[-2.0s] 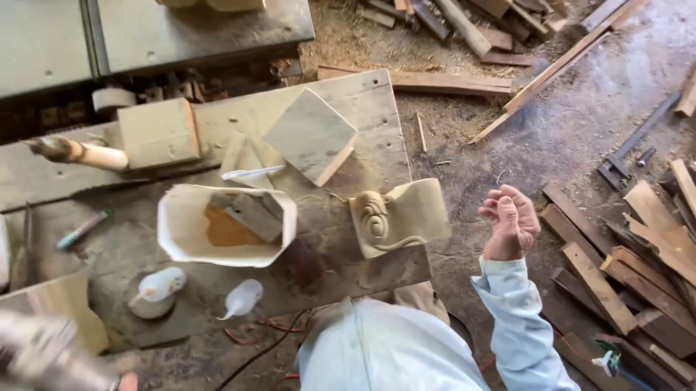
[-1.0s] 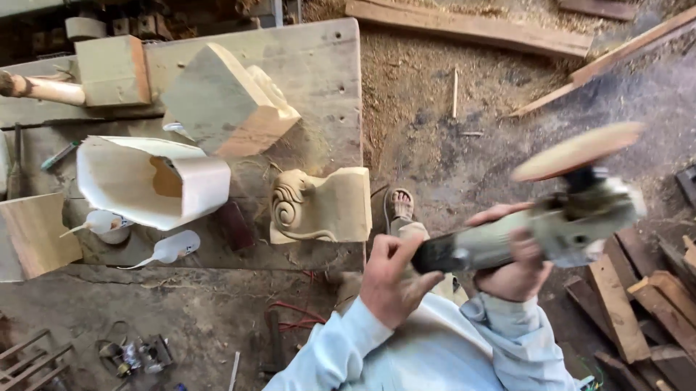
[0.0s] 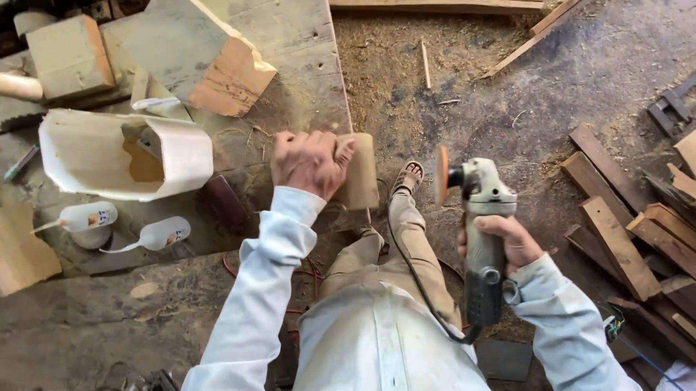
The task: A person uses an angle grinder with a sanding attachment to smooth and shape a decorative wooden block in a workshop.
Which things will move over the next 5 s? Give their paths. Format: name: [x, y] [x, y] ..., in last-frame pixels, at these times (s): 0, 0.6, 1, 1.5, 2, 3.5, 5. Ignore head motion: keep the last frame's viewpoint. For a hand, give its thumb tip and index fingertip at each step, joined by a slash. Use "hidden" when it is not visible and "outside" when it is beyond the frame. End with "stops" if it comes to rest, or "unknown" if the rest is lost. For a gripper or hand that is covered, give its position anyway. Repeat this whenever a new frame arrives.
angle grinder with orange sanding disc: [485, 228] [427, 234] [427, 235] [431, 243] [426, 239] [422, 233] [421, 225]
left hand: [355, 139]/[330, 149] [328, 157]/[324, 154] [326, 166]/[323, 159] [324, 167]/[321, 159] stops
right hand: [472, 225]/[471, 212] [415, 232]/[412, 226] [415, 235]/[413, 233] [408, 254]/[408, 242] [406, 251]/[406, 238] [407, 234]/[407, 234] [406, 226]/[405, 220]

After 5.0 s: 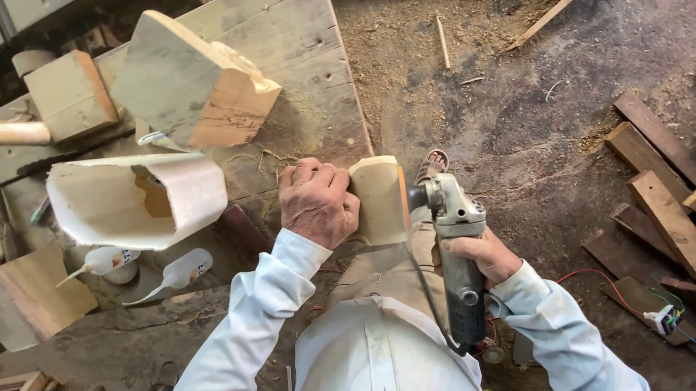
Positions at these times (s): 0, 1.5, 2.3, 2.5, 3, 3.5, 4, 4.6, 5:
angle grinder with orange sanding disc: [458, 243] [455, 257] [449, 248] [455, 237] [456, 218] [458, 252] [458, 250] [452, 224] [450, 249]
left hand: [340, 193]/[342, 183] [353, 173]/[355, 159] stops
right hand: [441, 246]/[439, 238] [437, 261]/[436, 259] [431, 250]/[429, 248] [431, 242]/[430, 238] [436, 229]/[434, 219] [441, 260]/[439, 253] [437, 259]/[437, 249] [434, 224]/[434, 215] [432, 252]/[432, 252]

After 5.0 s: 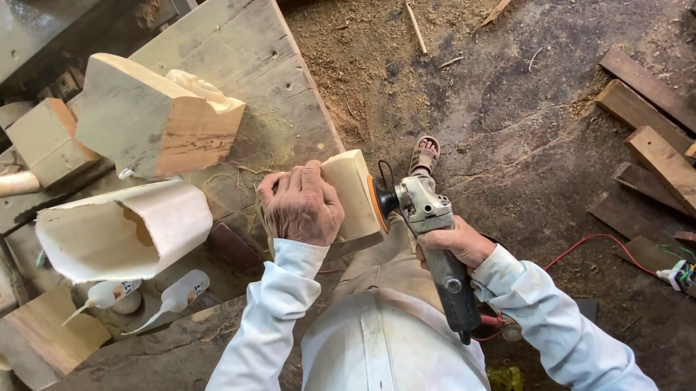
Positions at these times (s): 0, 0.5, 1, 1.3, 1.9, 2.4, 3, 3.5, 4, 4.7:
angle grinder with orange sanding disc: [434, 237] [429, 233] [432, 238] [430, 237] [426, 223] [426, 218] [507, 246] [529, 255] [444, 226] [434, 226]
carved wooden block with scroll pattern: [324, 203] [325, 201] [326, 201] [326, 200] [325, 200] [325, 200] [334, 201] [304, 208] [300, 194] [298, 193]
left hand: [317, 179]/[319, 166] [316, 180]/[319, 167] [315, 181]/[319, 167] [314, 181]/[319, 167] [315, 182]/[318, 167] [318, 182]/[318, 167] [337, 235]/[338, 173] [294, 219]/[293, 163] [300, 170]/[287, 154] [298, 168]/[283, 157]
right hand: [416, 242]/[417, 242] [414, 238]/[414, 239] [413, 248]/[413, 246] [411, 247]/[409, 243] [406, 233]/[406, 229] [405, 226]/[406, 227] [487, 246]/[484, 241] [510, 251]/[510, 248] [426, 232]/[426, 230] [420, 236]/[417, 232]

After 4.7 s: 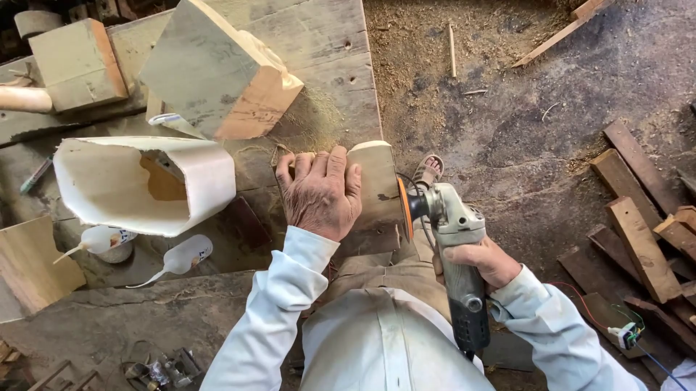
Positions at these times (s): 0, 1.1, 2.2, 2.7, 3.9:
angle grinder with orange sanding disc: [458, 250] [457, 252] [458, 216] [458, 234] [458, 228]
right hand: [443, 256]/[439, 252] [442, 254]/[438, 251] [442, 223]/[437, 220] [443, 241]/[438, 236] [440, 239]/[436, 226]

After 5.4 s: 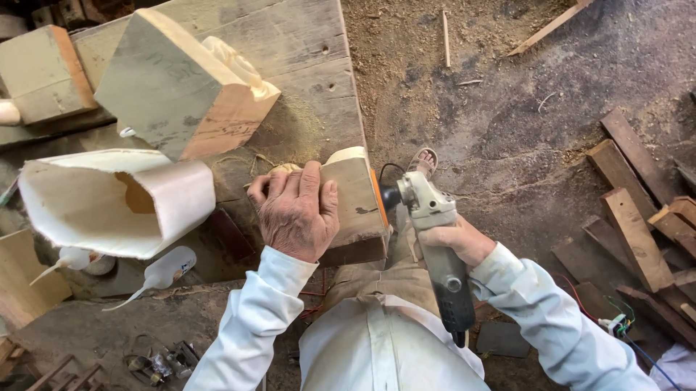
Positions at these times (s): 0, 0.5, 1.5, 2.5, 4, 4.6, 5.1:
angle grinder with orange sanding disc: [437, 236] [430, 233] [438, 218] [444, 234] [464, 239] [496, 282] [480, 274]
carved wooden block with scroll pattern: [331, 202] [334, 200] [328, 200] [321, 200] [335, 199] [338, 225] [327, 194]
left hand: [330, 184]/[318, 165] [330, 186]/[319, 165] [330, 181]/[316, 167] [326, 179]/[313, 165] [359, 216]/[323, 157] [322, 254]/[350, 181] [326, 175]/[322, 157]
right hand: [413, 238]/[410, 231] [414, 234]/[413, 230] [413, 229]/[411, 221] [429, 246]/[423, 243] [450, 241]/[446, 232] [480, 279]/[477, 275] [461, 274]/[459, 270]

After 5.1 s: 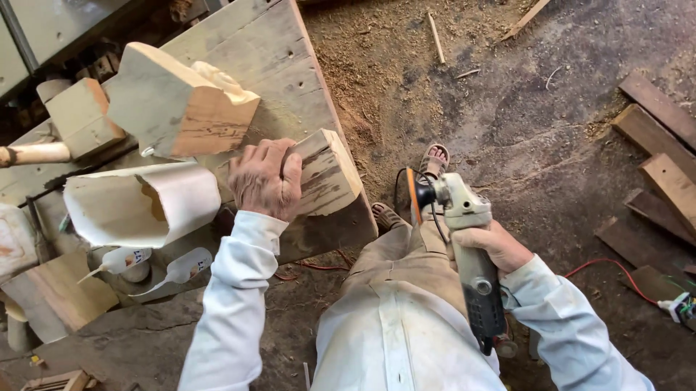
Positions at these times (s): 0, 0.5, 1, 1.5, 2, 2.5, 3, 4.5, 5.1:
angle grinder with orange sanding disc: [470, 239] [421, 202] [423, 202] [416, 197] [410, 188] [411, 186] [413, 185] [410, 185] [416, 205]
right hand: [450, 241]/[449, 238] [403, 202]/[402, 203] [407, 206]/[407, 207] [398, 204]/[397, 201] [390, 194]/[393, 197] [389, 196]/[385, 194] [397, 196]/[390, 186] [393, 194]/[389, 186] [401, 215]/[400, 213]

